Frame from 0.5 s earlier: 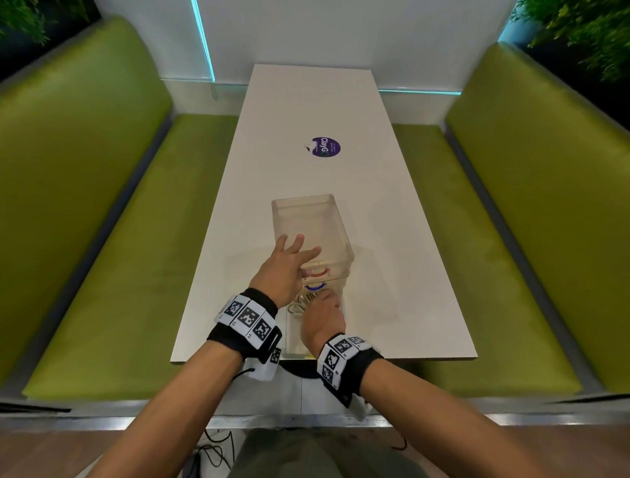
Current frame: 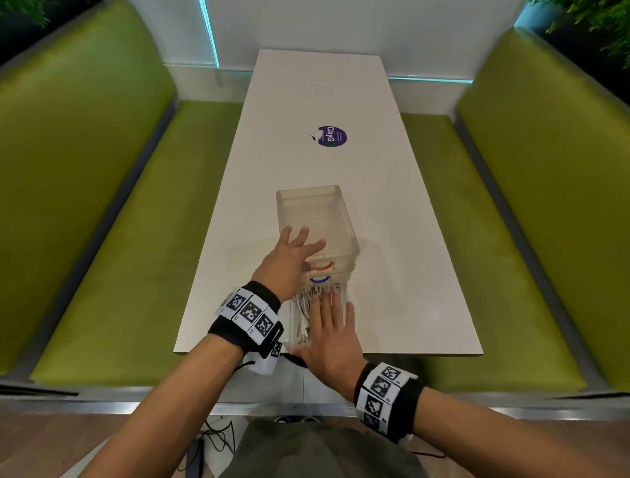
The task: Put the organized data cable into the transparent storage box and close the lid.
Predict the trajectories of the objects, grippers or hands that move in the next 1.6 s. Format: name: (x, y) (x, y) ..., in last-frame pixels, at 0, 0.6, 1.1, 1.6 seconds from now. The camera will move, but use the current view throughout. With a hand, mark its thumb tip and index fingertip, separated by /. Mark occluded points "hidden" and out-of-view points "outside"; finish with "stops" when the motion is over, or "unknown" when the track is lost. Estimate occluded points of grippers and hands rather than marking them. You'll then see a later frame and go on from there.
transparent storage box drawer: (317, 317) (319, 316) (319, 306) (313, 293)
right hand: (289, 338)/(319, 304) (319, 345)/(311, 330) (331, 333)/(311, 318) (325, 316)/(326, 306)

